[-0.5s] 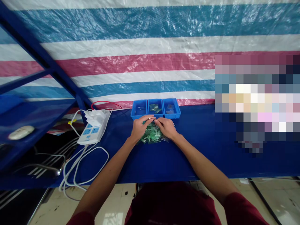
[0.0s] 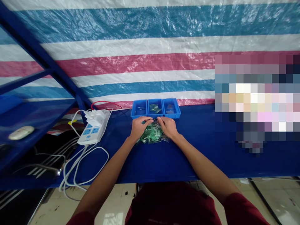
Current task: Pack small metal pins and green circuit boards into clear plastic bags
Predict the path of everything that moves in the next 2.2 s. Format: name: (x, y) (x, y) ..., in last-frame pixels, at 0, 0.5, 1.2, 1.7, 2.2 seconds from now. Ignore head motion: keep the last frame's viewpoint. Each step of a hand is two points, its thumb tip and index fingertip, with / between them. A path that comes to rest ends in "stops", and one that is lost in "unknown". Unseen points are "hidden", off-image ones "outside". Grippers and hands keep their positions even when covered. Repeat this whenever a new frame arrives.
left hand: (153, 120)/(153, 119) (150, 118)/(153, 116) (152, 119)/(153, 121) (148, 117)/(151, 116) (141, 110)/(142, 107)
right hand: (158, 118)/(158, 125) (157, 118)/(156, 118) (157, 119)/(156, 123) (157, 119)/(157, 125) (158, 118)/(158, 124)

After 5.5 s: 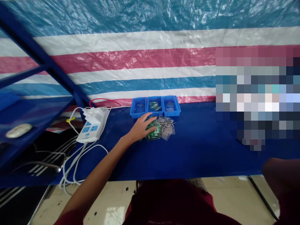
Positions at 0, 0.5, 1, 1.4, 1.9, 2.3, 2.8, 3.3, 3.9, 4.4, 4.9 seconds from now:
green circuit board in clear bag: hidden hidden (156, 118) (153, 115) (153, 114) (155, 116) (154, 116) (155, 118) (154, 115) (153, 118) (152, 105)
left hand: (156, 128)/(157, 119) (160, 130)/(161, 124) (157, 115)/(157, 113) (152, 111)/(149, 110) (152, 114)/(149, 113) (151, 114)/(152, 116) (154, 117)/(150, 111) (155, 119)/(154, 118) (150, 114)/(153, 118) (151, 114)/(150, 116) (150, 105)/(150, 108)

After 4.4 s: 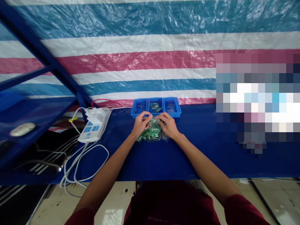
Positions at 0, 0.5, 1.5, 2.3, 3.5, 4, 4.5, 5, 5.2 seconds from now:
green circuit board in clear bag: (154, 119) (153, 106) (156, 108) stops
small metal pin: hidden hidden hidden hidden hidden (165, 119) (155, 117) (155, 118) (156, 119)
left hand: (152, 115)/(151, 117) (151, 106)/(151, 109) (154, 116)/(155, 117) (152, 119)/(154, 120) (153, 120)/(154, 120) (153, 120)/(154, 119) (154, 118)/(154, 119) (154, 119)/(154, 122) (154, 120)/(155, 122)
right hand: (158, 121)/(154, 119) (162, 115)/(159, 118) (162, 124)/(163, 124) (163, 124)/(164, 124) (166, 123)/(164, 123) (166, 121)/(164, 121) (157, 116)/(156, 117) (157, 118)/(157, 120) (157, 118)/(158, 122)

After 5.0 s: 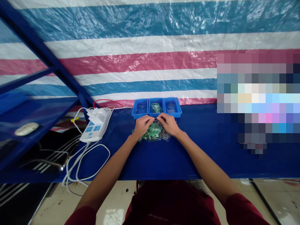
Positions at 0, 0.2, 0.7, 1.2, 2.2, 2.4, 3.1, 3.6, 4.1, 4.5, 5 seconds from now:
left hand: (154, 119)/(154, 122) (155, 120)/(155, 122) (153, 118)/(154, 118) (155, 120)/(153, 121) (154, 120)/(153, 124) (154, 120)/(155, 120) (154, 119)/(155, 119) (152, 118)/(154, 117) (154, 120)/(154, 122) (155, 120)/(155, 122) (143, 109)/(144, 107)

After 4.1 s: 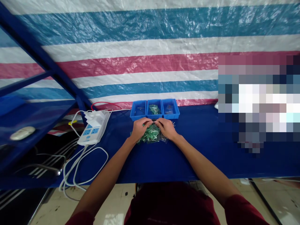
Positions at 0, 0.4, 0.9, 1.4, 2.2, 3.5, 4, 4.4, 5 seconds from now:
green circuit board in clear bag: hidden hidden hidden hidden hidden hidden (153, 129) (154, 117) (155, 120)
left hand: (153, 121)/(152, 123) (154, 122)/(153, 123) (141, 111)/(142, 109) (149, 125)/(148, 120) (149, 140)/(144, 124) (154, 126)/(151, 127) (153, 129)/(151, 130) (151, 115)/(152, 117) (154, 120)/(152, 118)
right hand: (155, 122)/(155, 126) (156, 120)/(157, 127) (157, 120)/(157, 125) (157, 124)/(157, 124) (157, 126)/(158, 127) (162, 119)/(161, 121) (162, 119)/(161, 121) (161, 115)/(159, 118) (156, 119)/(159, 122)

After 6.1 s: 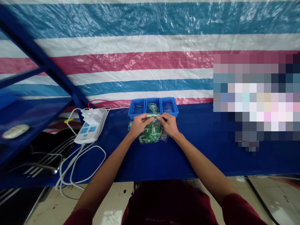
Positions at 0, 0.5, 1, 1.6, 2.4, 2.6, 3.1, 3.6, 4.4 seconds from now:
green circuit board in clear bag: (153, 116) (152, 117) (153, 118) (154, 118) (154, 118) (152, 111) (153, 108) (153, 108) hidden
left hand: (153, 118)/(152, 118) (153, 120)/(151, 117) (146, 114)/(151, 118) (149, 116)/(150, 119) (152, 119)/(150, 121) (148, 111)/(148, 112) (150, 115)/(151, 115) (149, 119)/(151, 118) (154, 116)/(152, 114)
right hand: (157, 116)/(157, 121) (157, 117)/(156, 119) (158, 117)/(156, 118) (158, 118)/(155, 117) (156, 117)/(157, 122) (160, 115)/(157, 115) (154, 124)/(160, 128) (157, 123)/(159, 126) (159, 116)/(158, 114)

